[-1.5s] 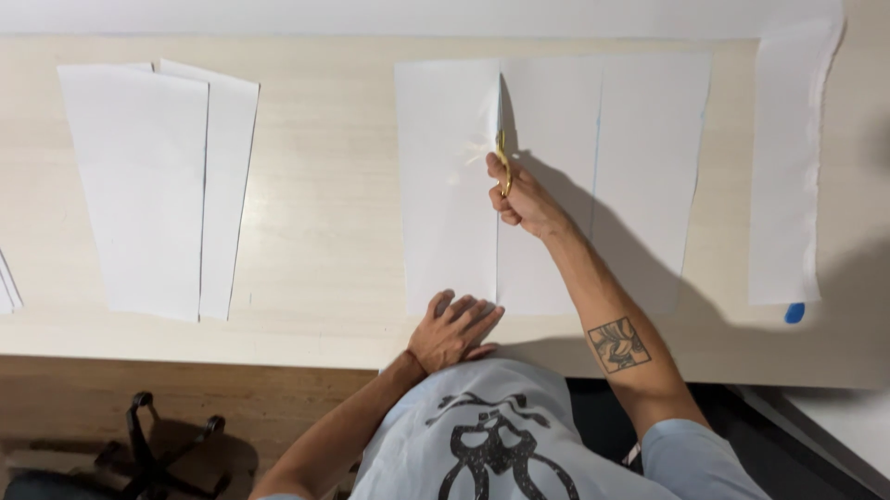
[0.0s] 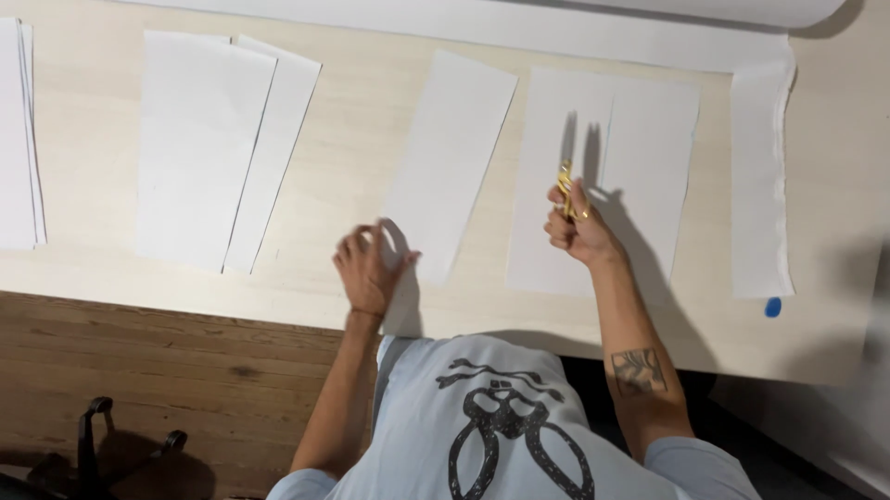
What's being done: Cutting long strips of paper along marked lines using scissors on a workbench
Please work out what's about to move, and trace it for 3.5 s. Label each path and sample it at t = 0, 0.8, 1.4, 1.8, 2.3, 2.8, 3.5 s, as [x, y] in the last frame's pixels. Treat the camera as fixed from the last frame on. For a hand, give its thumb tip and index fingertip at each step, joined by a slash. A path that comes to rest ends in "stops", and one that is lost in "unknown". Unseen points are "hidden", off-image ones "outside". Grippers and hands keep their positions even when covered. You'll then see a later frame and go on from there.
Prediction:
gold-handled scissors: [566, 174] [544, 242] [588, 293] [575, 358] [520, 322] [516, 314] [514, 313]
narrow white paper strip: [448, 164] [206, 156] [209, 189] stops
white paper sheet with blue center line: [605, 185] [605, 185] [605, 185] [566, 182] [510, 199] stops
left hand: [412, 252]/[381, 219] [173, 227]/[153, 213] [484, 251]/[484, 214] [496, 267]/[500, 221] [486, 287]/[488, 263] [509, 279]/[508, 279] [508, 282]/[505, 283]
right hand: [581, 179]/[557, 200] [557, 247]/[535, 263] [586, 303]/[573, 313] [578, 370]/[563, 389] [511, 337]/[527, 384] [508, 328]/[524, 368] [508, 330]/[499, 365]

